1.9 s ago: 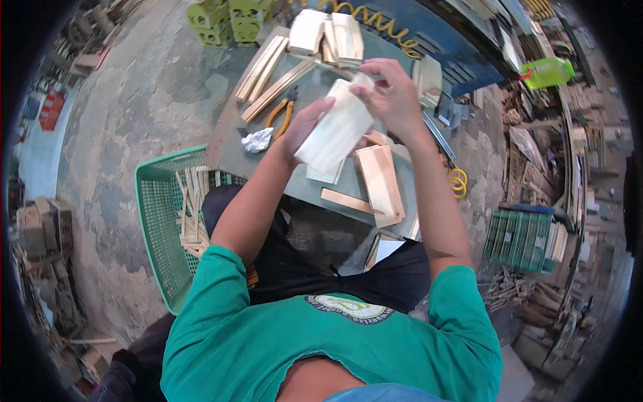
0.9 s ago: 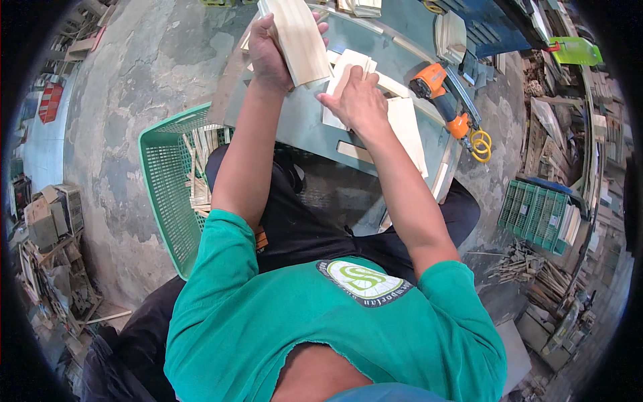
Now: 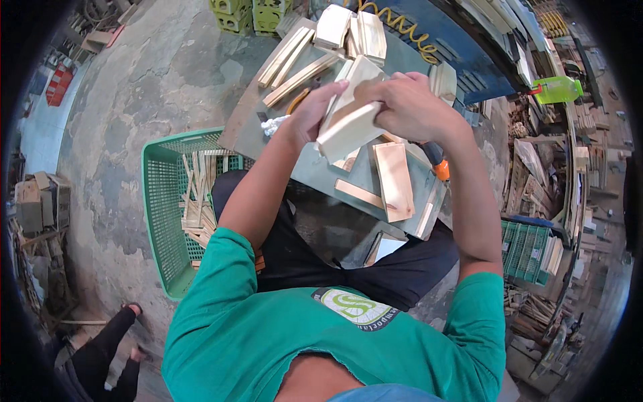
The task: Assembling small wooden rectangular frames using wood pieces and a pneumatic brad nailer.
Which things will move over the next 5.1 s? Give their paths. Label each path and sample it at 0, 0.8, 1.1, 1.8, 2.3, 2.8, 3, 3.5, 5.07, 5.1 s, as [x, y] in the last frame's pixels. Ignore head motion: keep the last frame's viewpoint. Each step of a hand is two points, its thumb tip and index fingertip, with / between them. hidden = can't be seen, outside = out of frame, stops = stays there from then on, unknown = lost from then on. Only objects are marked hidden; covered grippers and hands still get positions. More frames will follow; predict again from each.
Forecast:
stack of curved wooden panels: [350, 88] [333, 96] [335, 94] [339, 112] [331, 106] [343, 119] [350, 116] [341, 95] [359, 93] [361, 100]
second stack of curved wooden panels: [351, 132] [389, 87] [359, 90] [396, 173] [373, 134] [366, 138] [375, 136] [429, 58] [414, 63] [414, 63]
left hand: [341, 81]/[364, 90] [329, 69]/[349, 72] [321, 67]/[342, 66] [338, 78]/[339, 101] [344, 87]/[328, 107] [340, 92]/[335, 110] [341, 90]/[337, 108] [339, 90]/[331, 66] [365, 94]/[348, 72] [370, 101]/[353, 80]
right hand: [387, 113]/[370, 102] [392, 85]/[389, 81] [394, 110]/[392, 102] [395, 173]/[390, 162] [377, 136]/[372, 124] [368, 134]/[357, 131] [384, 131]/[375, 126] [433, 56]/[431, 52] [361, 128]/[380, 101] [362, 134]/[385, 108]

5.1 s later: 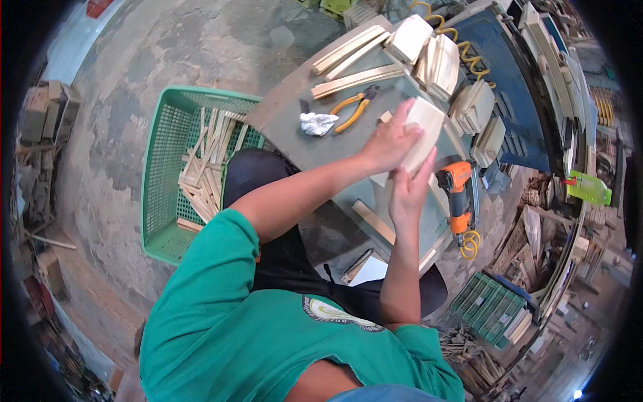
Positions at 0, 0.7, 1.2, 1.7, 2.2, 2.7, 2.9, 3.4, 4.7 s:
stack of curved wooden panels: [420, 135] [403, 181] [396, 183] stops
left hand: [422, 134]/[412, 102] [284, 155]/[286, 146] [207, 214]/[209, 214] [202, 162]/[198, 157] [209, 161]/[207, 158] [229, 163]/[227, 161] [223, 146]/[217, 142] [243, 159]/[236, 156] [247, 146]/[244, 145]
right hand: [403, 164]/[434, 146] [423, 188]/[429, 165] [447, 217]/[457, 201] [454, 299]/[450, 298] [450, 303]/[452, 304] [447, 301]/[450, 302] [453, 304]/[454, 303] stops

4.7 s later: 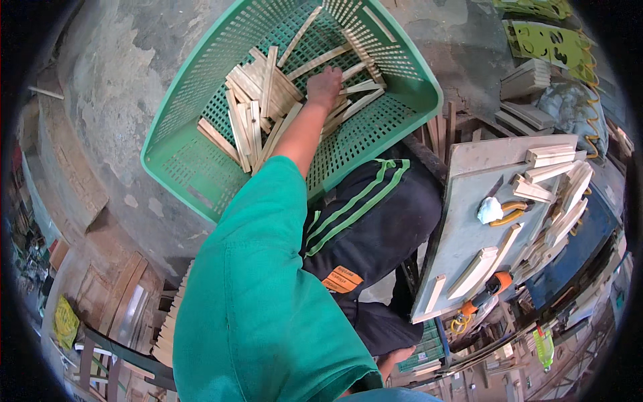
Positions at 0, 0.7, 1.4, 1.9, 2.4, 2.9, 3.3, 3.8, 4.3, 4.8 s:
bunch of wooden strips: [347, 74] [298, 105] [438, 307] [406, 326] [388, 326] [386, 326] [426, 316] [483, 220] [469, 227] [469, 227]
pair of wooden strips: hidden hidden hidden hidden hidden hidden hidden hidden [292, 127] [303, 117]
left hand: [339, 82]/[335, 79] [310, 100]/[306, 104] [414, 322]/[436, 300] [425, 333]/[452, 304] [420, 319]/[439, 293] [417, 312]/[432, 279] [440, 301]/[458, 271] [301, 117]/[297, 112] [306, 114]/[304, 105] [301, 112]/[313, 118]
right hand: [410, 341]/[408, 338] [411, 340]/[406, 331] [382, 331]/[409, 327] [365, 329]/[376, 325] [346, 341]/[371, 334] [348, 339]/[369, 336] [398, 316]/[409, 314] [467, 245]/[483, 239] [404, 308]/[411, 302] [398, 321]/[401, 317]

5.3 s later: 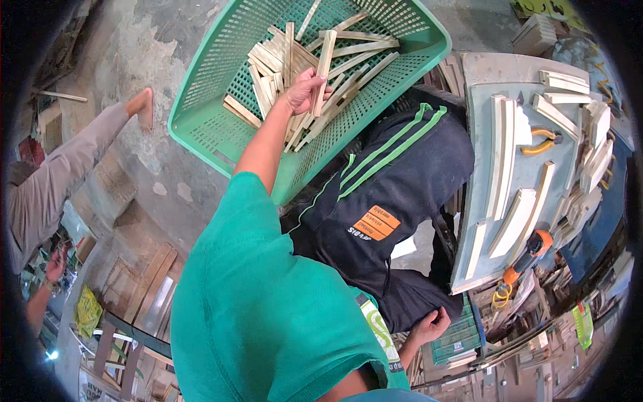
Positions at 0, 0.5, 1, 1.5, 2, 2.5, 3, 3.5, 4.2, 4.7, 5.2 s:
pair of wooden strips: [323, 72] [410, 90] [465, 248] [434, 288] [429, 285] [421, 268] [274, 64] hidden hidden hidden hidden
bunch of thin wooden strips: hidden hidden hidden hidden hidden hidden hidden hidden [332, 50] [450, 262] [451, 301]
left hand: [325, 76]/[324, 75] [403, 106]/[417, 86] [463, 266]/[474, 247] [467, 284]/[491, 259] [468, 269]/[484, 235] [461, 259]/[465, 239] [288, 57]/[280, 52] [358, 74]/[355, 74] [338, 48]/[339, 46] [503, 257]/[505, 241] [494, 308]/[495, 300]
right hand: [438, 312]/[443, 309] [417, 252]/[437, 244] [415, 270]/[424, 272] [397, 300]/[407, 297] [383, 310]/[411, 307] [392, 297]/[404, 285] [396, 254]/[402, 244] [401, 252]/[404, 245] [406, 232]/[423, 220] [399, 283]/[418, 266] [395, 299]/[412, 299]

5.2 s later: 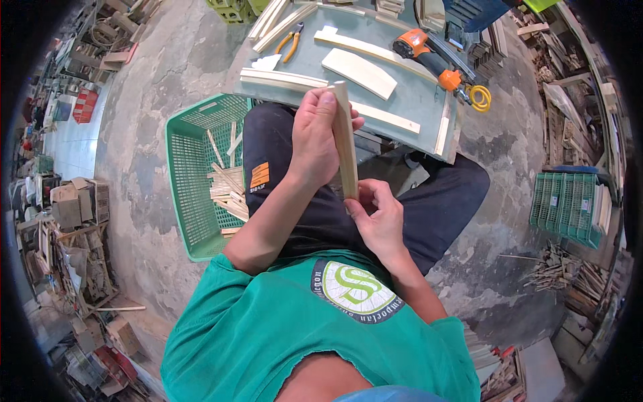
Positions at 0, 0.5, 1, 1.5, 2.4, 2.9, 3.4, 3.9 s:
bunch of thin wooden strips: [346, 141] [366, 155] [363, 152] [309, 140] [308, 121] [345, 144] [367, 133] [373, 127]
left hand: [325, 92]/[339, 91] [367, 103]/[365, 84] [350, 87]/[348, 76] [295, 113]/[311, 112] [294, 101]/[305, 97] [334, 113]/[333, 103] [329, 94]/[321, 84] [334, 93]/[325, 85]
right hand: [348, 203]/[359, 186] [365, 210]/[373, 196] [377, 226]/[379, 187] [337, 196]/[329, 164] [331, 155]/[332, 133] [364, 184]/[362, 160] [407, 183]/[418, 168] [428, 175]/[430, 168]

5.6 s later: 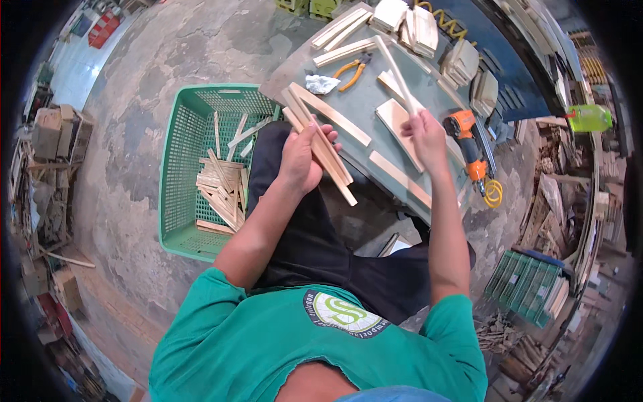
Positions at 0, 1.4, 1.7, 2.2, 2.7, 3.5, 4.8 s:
flat wooden slat: [402, 179] [402, 179] [402, 179] [396, 173] [439, 87] stops
bunch of wooden strips: [332, 114] [332, 114] [332, 114] [332, 114] [332, 114] [340, 120] [423, 177]
bunch of thin wooden strips: [318, 146] [334, 123] [334, 123] [334, 123] [334, 123] hidden hidden
crumpled white wad: [321, 84] [321, 84] [321, 84] [318, 84] [317, 72] [412, 226] [449, 249]
left hand: [310, 123]/[315, 120] [318, 86]/[323, 82] [311, 91]/[306, 87] [310, 88]/[306, 78] [311, 80]/[308, 71] [339, 109]/[325, 96] [426, 171]/[412, 133]
right hand: [411, 116]/[407, 124] [381, 127]/[386, 125] [426, 101]/[432, 97] [418, 192]/[421, 184] [426, 93]/[428, 87] [431, 223]/[410, 212] [448, 241]/[443, 230]

